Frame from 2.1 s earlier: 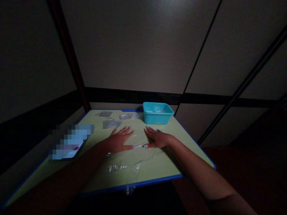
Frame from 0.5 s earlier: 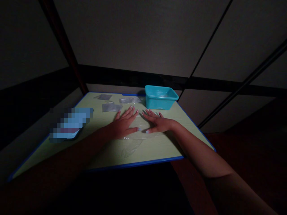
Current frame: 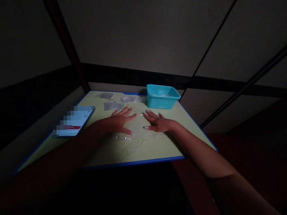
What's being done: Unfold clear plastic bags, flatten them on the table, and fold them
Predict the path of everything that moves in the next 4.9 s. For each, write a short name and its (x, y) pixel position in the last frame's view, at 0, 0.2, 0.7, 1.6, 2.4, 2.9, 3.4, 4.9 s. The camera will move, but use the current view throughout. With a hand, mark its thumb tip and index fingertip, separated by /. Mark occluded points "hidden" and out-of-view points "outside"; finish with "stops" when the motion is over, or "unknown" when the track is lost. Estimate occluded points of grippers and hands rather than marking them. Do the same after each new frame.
left hand: (132, 135)/(137, 114) (128, 143)/(136, 116) (124, 148)/(135, 118) (136, 132)/(138, 114) (136, 112)/(136, 106) (130, 104)/(138, 108) (131, 107)/(138, 112) (135, 132)/(130, 131)

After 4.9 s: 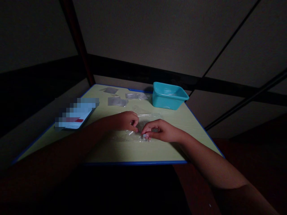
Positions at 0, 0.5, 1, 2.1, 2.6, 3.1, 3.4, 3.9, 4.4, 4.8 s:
left hand: (138, 131)/(133, 128) (138, 111)/(136, 112) (137, 114)/(139, 111) (138, 105)/(140, 110) (139, 104)/(139, 112) (140, 106)/(141, 111) (141, 109)/(141, 114) (139, 124)/(144, 117) (139, 125)/(144, 115) (140, 125)/(143, 114)
right hand: (144, 137)/(142, 137) (144, 139)/(140, 138) (153, 112)/(151, 112) (153, 116)/(150, 110) (153, 116)/(149, 114) (155, 118)/(149, 117) (153, 112)/(150, 113) (147, 128)/(142, 112) (148, 129)/(146, 115) (149, 124)/(154, 111)

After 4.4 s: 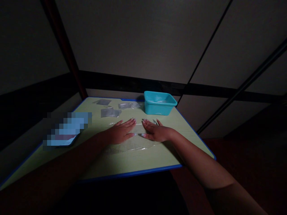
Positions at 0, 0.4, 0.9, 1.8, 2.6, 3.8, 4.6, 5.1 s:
left hand: (133, 134)/(138, 124) (134, 134)/(137, 122) (132, 122)/(131, 119) (132, 127)/(124, 131) (133, 129)/(126, 133) (136, 137)/(138, 125) (136, 139)/(136, 124) (134, 129)/(135, 119)
right hand: (142, 137)/(140, 123) (143, 132)/(147, 118) (142, 132)/(138, 120) (147, 122)/(150, 120) (149, 121)/(149, 122) (141, 135)/(139, 120) (146, 132)/(147, 118) (145, 130)/(143, 117)

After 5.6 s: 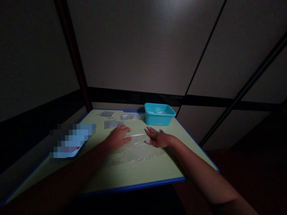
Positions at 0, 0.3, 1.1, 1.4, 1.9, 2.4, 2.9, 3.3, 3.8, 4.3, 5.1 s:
left hand: (131, 137)/(131, 132) (129, 136)/(129, 132) (129, 136)/(124, 137) (129, 134)/(124, 136) (128, 133)/(123, 135) (129, 134)/(124, 136) (131, 137)/(125, 139) (129, 135)/(124, 138) stops
right hand: (146, 143)/(145, 129) (146, 142)/(145, 129) (147, 139)/(147, 129) (147, 137)/(146, 130) (148, 134)/(148, 126) (146, 137)/(145, 128) (150, 131)/(151, 131) stops

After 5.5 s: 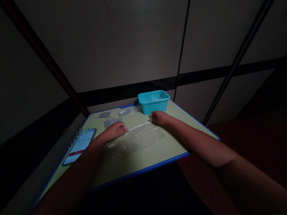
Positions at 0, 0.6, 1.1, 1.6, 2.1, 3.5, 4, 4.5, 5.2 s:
left hand: (129, 130)/(125, 131) (129, 130)/(126, 131) (129, 130)/(125, 131) (130, 131)/(126, 131) (126, 125)/(121, 129) (128, 128)/(127, 132) (131, 131)/(129, 129) (129, 130)/(129, 130) (125, 133)/(131, 129)

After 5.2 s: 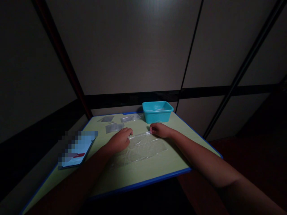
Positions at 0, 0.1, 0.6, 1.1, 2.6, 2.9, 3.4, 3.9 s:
left hand: (126, 140)/(132, 136) (125, 139)/(132, 136) (127, 139)/(133, 136) (123, 138)/(131, 138) (133, 137)/(134, 135) (132, 137)/(133, 135) (126, 139)/(131, 136) (124, 137)/(129, 134)

